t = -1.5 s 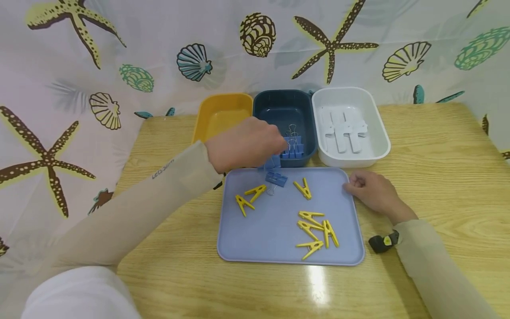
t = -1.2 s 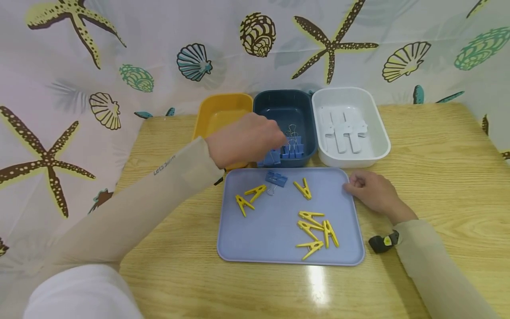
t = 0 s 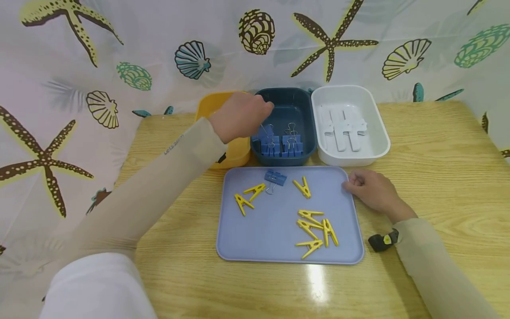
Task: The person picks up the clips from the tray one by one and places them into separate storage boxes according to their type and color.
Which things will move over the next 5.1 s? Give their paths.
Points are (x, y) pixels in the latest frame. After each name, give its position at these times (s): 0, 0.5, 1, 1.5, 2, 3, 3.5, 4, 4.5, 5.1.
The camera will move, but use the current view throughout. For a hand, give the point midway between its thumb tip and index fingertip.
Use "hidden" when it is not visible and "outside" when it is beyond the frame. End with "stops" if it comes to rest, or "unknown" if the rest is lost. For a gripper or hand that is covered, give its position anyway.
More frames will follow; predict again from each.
blue binder clip: (262, 133) (260, 128) (261, 126) (264, 121) (267, 120) (269, 124) (269, 130) stops
left hand: (259, 120) (258, 117) (262, 114) (265, 110) (267, 108) (270, 113) (270, 117) stops

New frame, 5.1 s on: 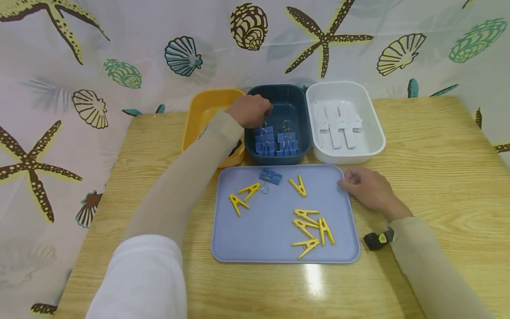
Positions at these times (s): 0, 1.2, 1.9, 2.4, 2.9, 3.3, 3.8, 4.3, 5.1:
left hand: (266, 119) (268, 121) (267, 130) (268, 143) (266, 154) (267, 166) (268, 174) stops

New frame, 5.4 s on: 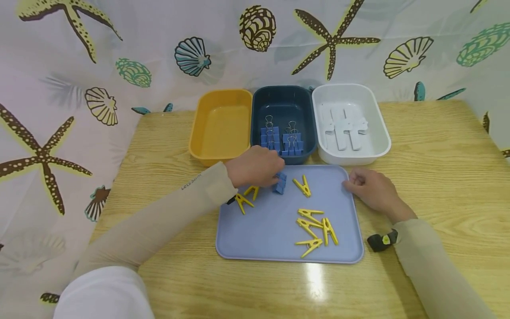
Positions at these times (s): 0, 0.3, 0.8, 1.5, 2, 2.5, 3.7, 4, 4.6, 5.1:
blue binder clip: (280, 183) (278, 186) (278, 185) (281, 186) (281, 181) (281, 173) (279, 144) (278, 140) (280, 131) (285, 125)
left hand: (276, 176) (278, 178) (281, 178) (283, 176) (285, 172) (284, 163) (280, 134) (280, 130) (280, 121) (283, 114)

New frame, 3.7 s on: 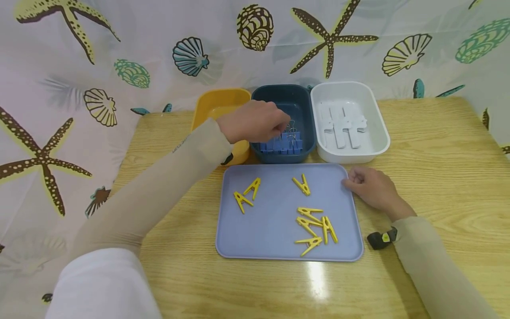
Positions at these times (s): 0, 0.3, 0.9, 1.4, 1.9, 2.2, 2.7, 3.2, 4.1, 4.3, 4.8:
blue binder clip: (277, 144) (276, 140) (278, 130) (284, 124) (282, 117) (283, 115) (285, 120) (288, 125) (290, 128) stops
left hand: (279, 133) (278, 129) (279, 120) (281, 113) (282, 107) (281, 104) (285, 109) (290, 114) (292, 116) (292, 116) (291, 120)

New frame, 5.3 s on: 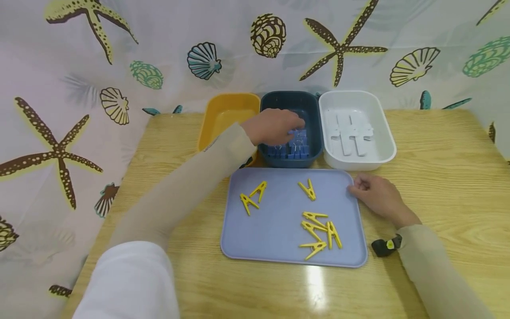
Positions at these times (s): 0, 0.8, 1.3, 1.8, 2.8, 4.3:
left hand: (298, 136) (298, 155) (288, 165) (276, 178) (265, 187) (268, 194)

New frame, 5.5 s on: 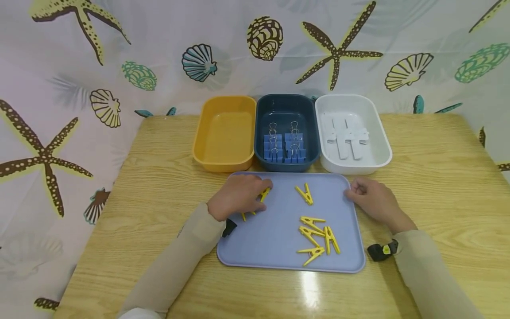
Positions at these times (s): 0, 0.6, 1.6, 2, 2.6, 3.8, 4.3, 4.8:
yellow clothespin: (264, 194) (263, 191) (254, 175) (249, 167) (242, 159) (237, 151) stops
left hand: (267, 198) (263, 192) (254, 179) (248, 171) (242, 164) (237, 154) stops

